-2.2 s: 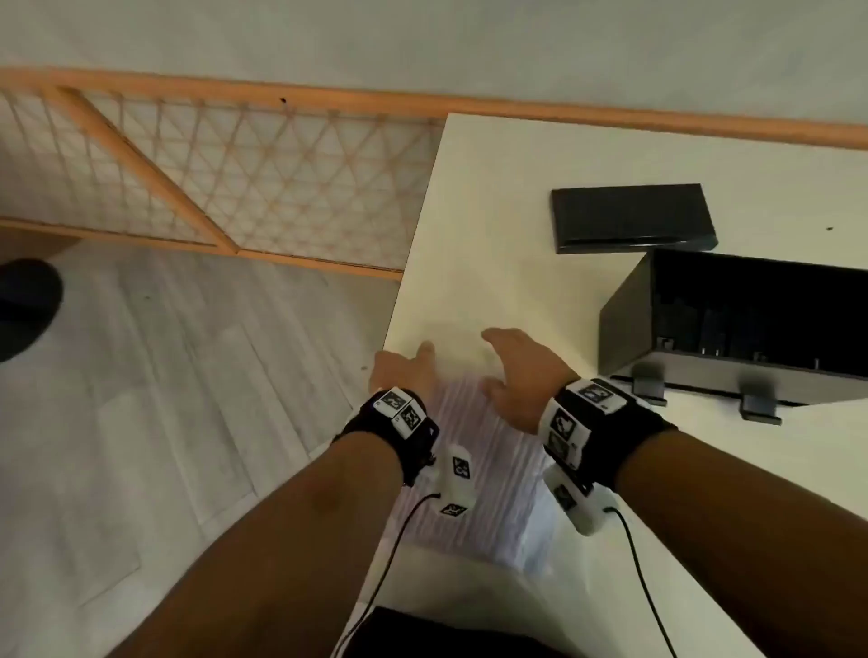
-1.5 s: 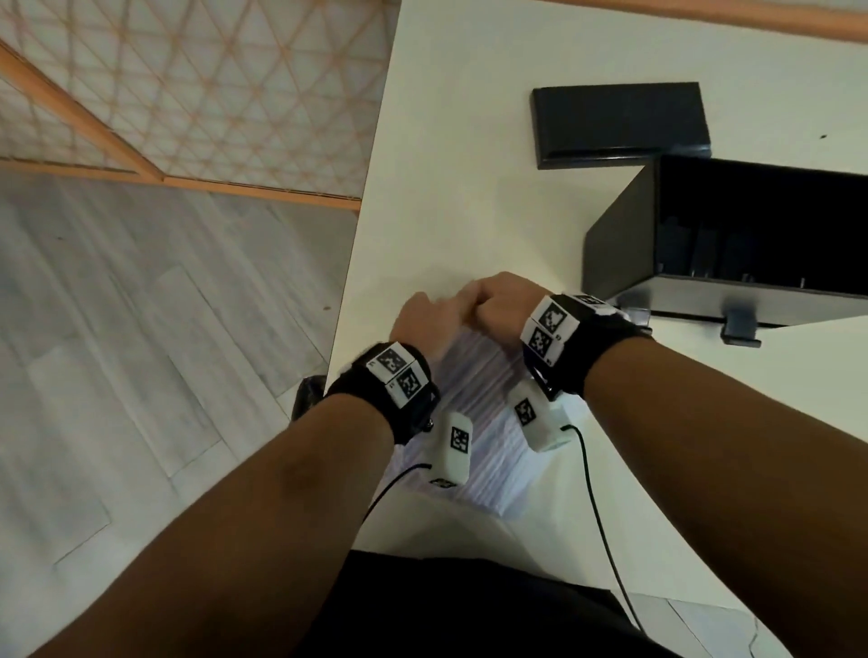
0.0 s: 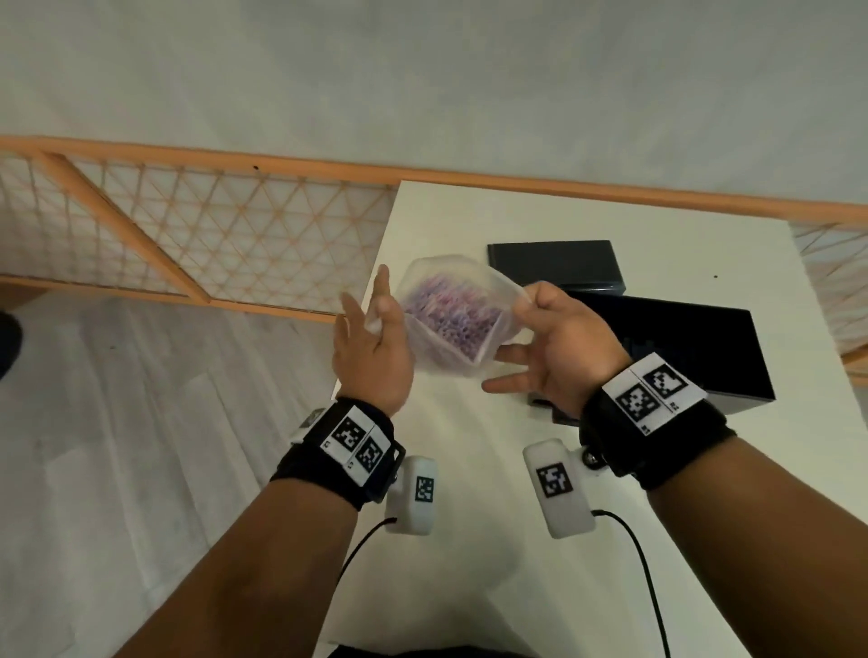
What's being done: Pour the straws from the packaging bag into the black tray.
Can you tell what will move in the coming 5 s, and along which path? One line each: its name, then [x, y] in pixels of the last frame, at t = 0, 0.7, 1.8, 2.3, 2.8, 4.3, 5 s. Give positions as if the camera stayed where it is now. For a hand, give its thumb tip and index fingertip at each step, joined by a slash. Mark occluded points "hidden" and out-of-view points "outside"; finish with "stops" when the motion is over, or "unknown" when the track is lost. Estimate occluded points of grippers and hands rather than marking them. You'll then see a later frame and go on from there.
clear plastic packaging bag: [458, 315] [521, 258] [675, 241] [658, 282] [713, 276] [721, 254] [705, 220]
bundle of pink and blue striped straws: [454, 315] [526, 257] [702, 241] [679, 286] [748, 291] [782, 318] [782, 318]
left hand: [382, 284]/[384, 262] [461, 262]/[500, 268] [649, 334]/[633, 260] [625, 370]/[611, 295] [675, 317]/[650, 244] [652, 196]/[612, 200] [619, 181]/[603, 203]
right hand: [510, 301]/[516, 317] [550, 230]/[566, 276] [637, 305]/[649, 223] [644, 362]/[654, 269] [706, 331]/[721, 227] [721, 222]/[703, 215] [677, 235]/[680, 250]

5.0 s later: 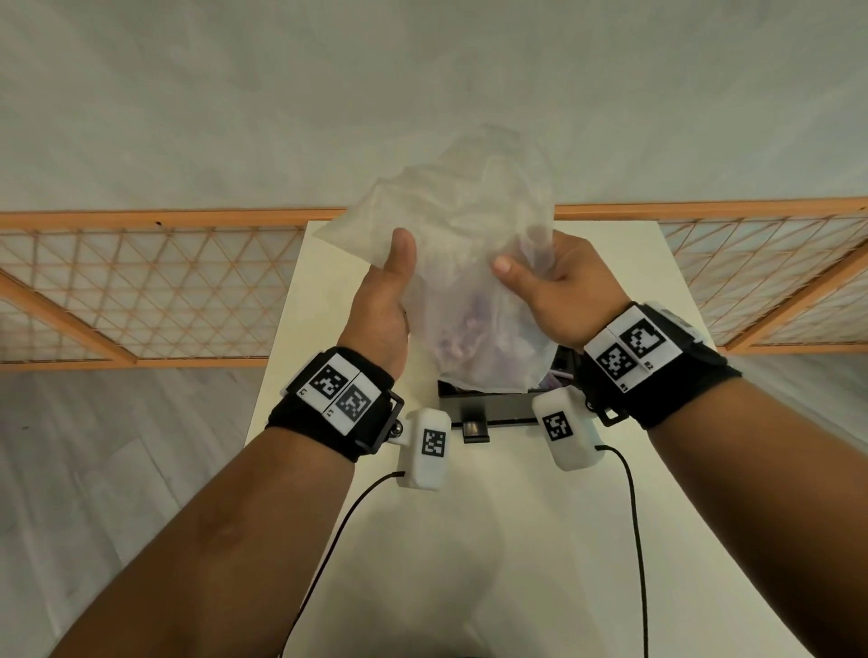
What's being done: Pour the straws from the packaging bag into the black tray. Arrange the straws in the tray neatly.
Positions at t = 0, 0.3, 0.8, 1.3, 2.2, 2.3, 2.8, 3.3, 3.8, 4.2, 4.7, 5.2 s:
clear plastic packaging bag: [469, 251] [470, 240] [462, 205] [534, 128] [465, 187] [474, 207] [328, 285] hidden hidden hidden [308, 401] [308, 401]
black open-top tray: [515, 397] [515, 397] [515, 397] [515, 397] [515, 397] [515, 397] [515, 397] [542, 365] [530, 386] [529, 389] [527, 394] [513, 395]
left hand: [414, 221]/[441, 234] [430, 248]/[445, 253] [385, 250]/[422, 240] [350, 233]/[370, 250] [492, 262]/[438, 161] [501, 264]/[460, 165] [307, 293]/[282, 272] [400, 368]/[387, 367] [401, 412]/[385, 395] [416, 406]/[402, 388] [434, 386]/[428, 378] [440, 395]/[435, 381]
right hand: [497, 258]/[498, 270] [512, 233]/[517, 272] [526, 190]/[510, 219] [592, 121]/[567, 168] [492, 222]/[488, 201] [492, 210]/[474, 210] [551, 352]/[551, 347] [547, 400]/[546, 390] [525, 426]/[533, 428] [511, 444]/[540, 410] [564, 389]/[551, 381] [535, 395]/[531, 395]

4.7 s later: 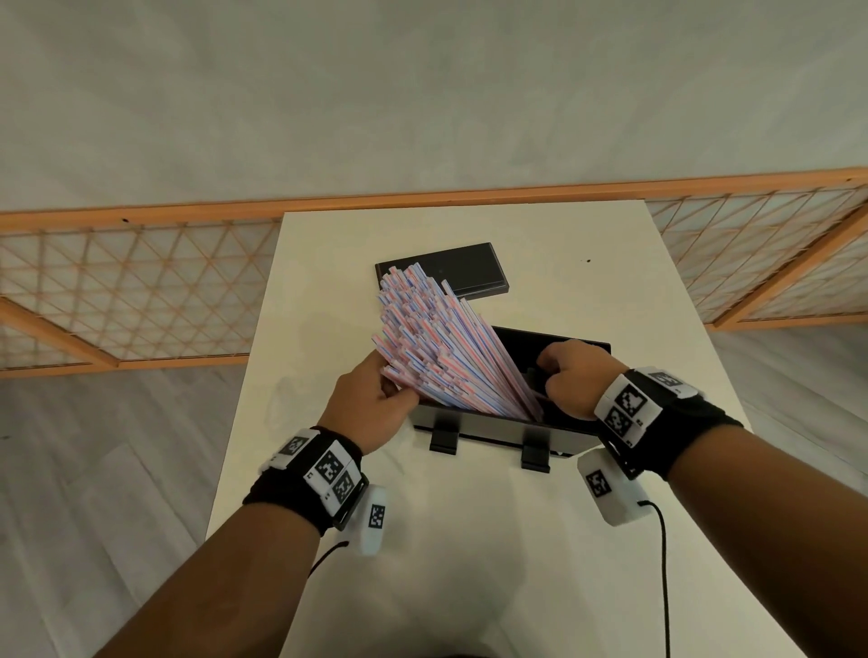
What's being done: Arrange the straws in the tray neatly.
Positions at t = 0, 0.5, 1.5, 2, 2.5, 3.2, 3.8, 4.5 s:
left hand: [416, 384]/[410, 376] [423, 393]/[417, 378] [419, 394]/[409, 394] [417, 394]/[407, 397] [416, 397]/[407, 398] [431, 398]/[410, 396] [453, 404]/[430, 397] [448, 365]/[423, 388]
right hand: [551, 381]/[538, 372] [522, 388]/[519, 387] [485, 343]/[479, 333] [503, 363]/[506, 351] [541, 364]/[536, 353] [476, 422]/[509, 389] [450, 413]/[474, 377] [493, 413]/[503, 356]

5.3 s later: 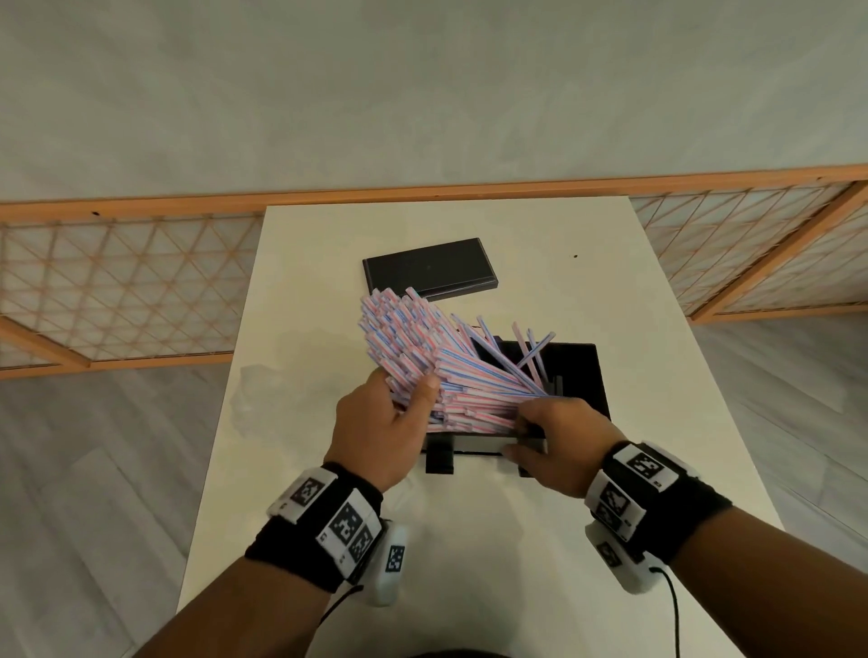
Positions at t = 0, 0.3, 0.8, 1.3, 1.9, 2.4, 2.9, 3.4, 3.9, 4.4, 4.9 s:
left hand: [430, 371]/[422, 384] [439, 363]/[435, 394] [445, 357]/[442, 384] [405, 405]/[406, 397] [401, 407]/[397, 404] [426, 356]/[408, 357] [417, 358]/[402, 357] [422, 360]/[405, 358] [423, 368]/[406, 369] [408, 363]/[410, 369] [412, 364]/[418, 354]
right hand: [506, 451]/[533, 444] [488, 446]/[529, 440] [501, 426]/[506, 424] [497, 444]/[508, 445] [475, 466]/[475, 435] [474, 475]/[490, 448] [476, 469]/[496, 452] [468, 477]/[478, 431] [488, 466]/[503, 448] [519, 418]/[524, 370] [479, 407]/[492, 364]

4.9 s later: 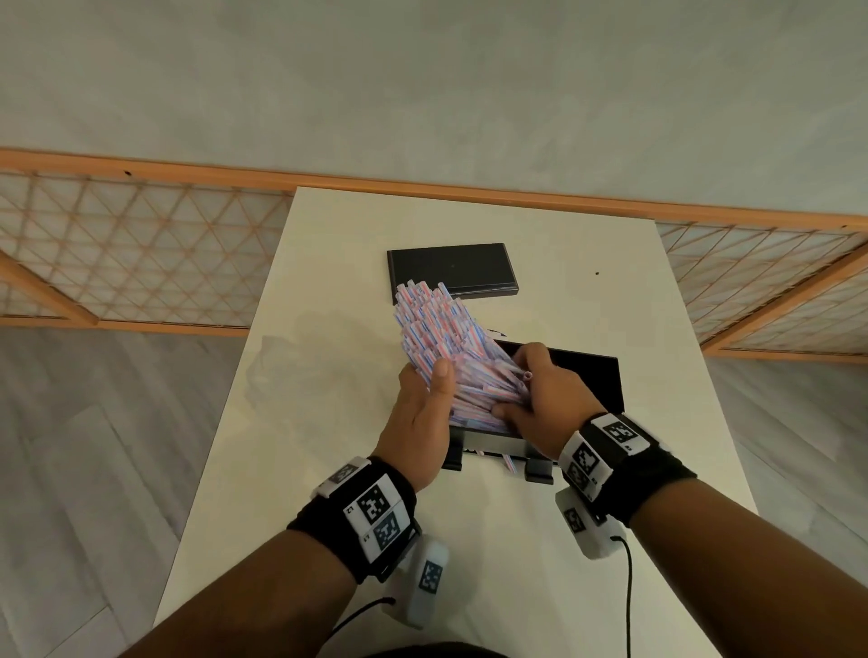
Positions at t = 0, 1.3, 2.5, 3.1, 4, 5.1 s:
bundle of pink and blue striped straws: [458, 358] [466, 363] [471, 345] [494, 326] [477, 357] [476, 352]
left hand: [440, 357]/[442, 348] [457, 376]/[431, 373] [488, 390]/[485, 394] [491, 333]/[489, 354] [443, 332]/[431, 347] [429, 317]/[394, 322]
right hand: [495, 408]/[512, 368] [526, 420]/[553, 407] [522, 428]/[513, 408] [500, 398]/[494, 394] [496, 453]/[510, 428] [461, 440]/[482, 406]

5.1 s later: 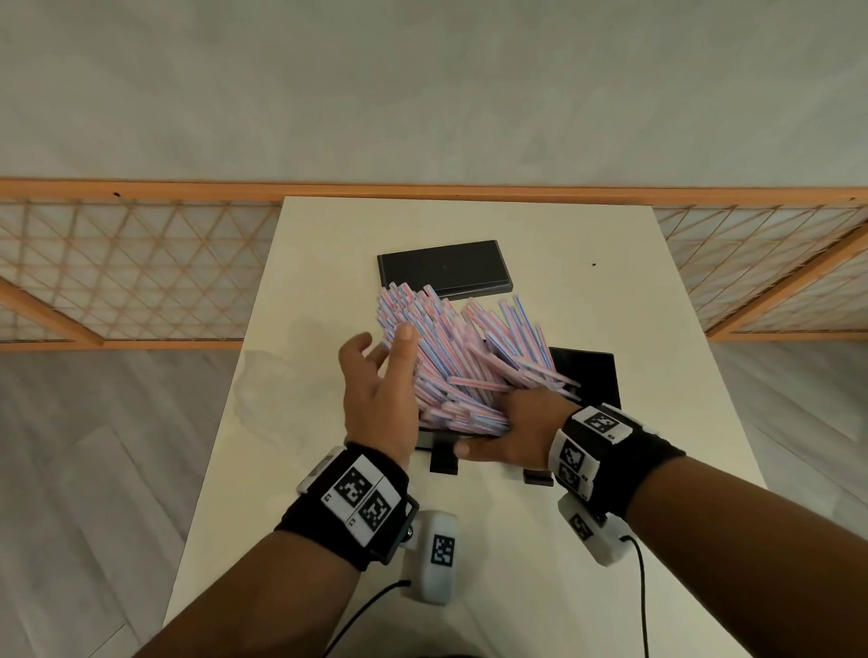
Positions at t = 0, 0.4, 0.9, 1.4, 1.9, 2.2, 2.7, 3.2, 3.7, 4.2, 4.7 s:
left hand: [407, 326]/[378, 331] [423, 329]/[410, 342] [406, 320]/[391, 344] [405, 327]/[375, 335] [429, 334]/[415, 342] [441, 340]/[418, 341] [444, 346]/[416, 340] [395, 327]/[360, 302] [409, 324]/[403, 282] [396, 337]/[374, 330] [401, 338]/[383, 334]
right hand: [454, 449]/[476, 411] [453, 458]/[473, 429] [446, 470]/[474, 440] [458, 463]/[488, 420] [475, 457]/[506, 434] [461, 458]/[480, 422] [447, 461]/[459, 405] [439, 441]/[454, 379] [434, 440]/[457, 388] [499, 490]/[514, 430] [542, 428]/[569, 400]

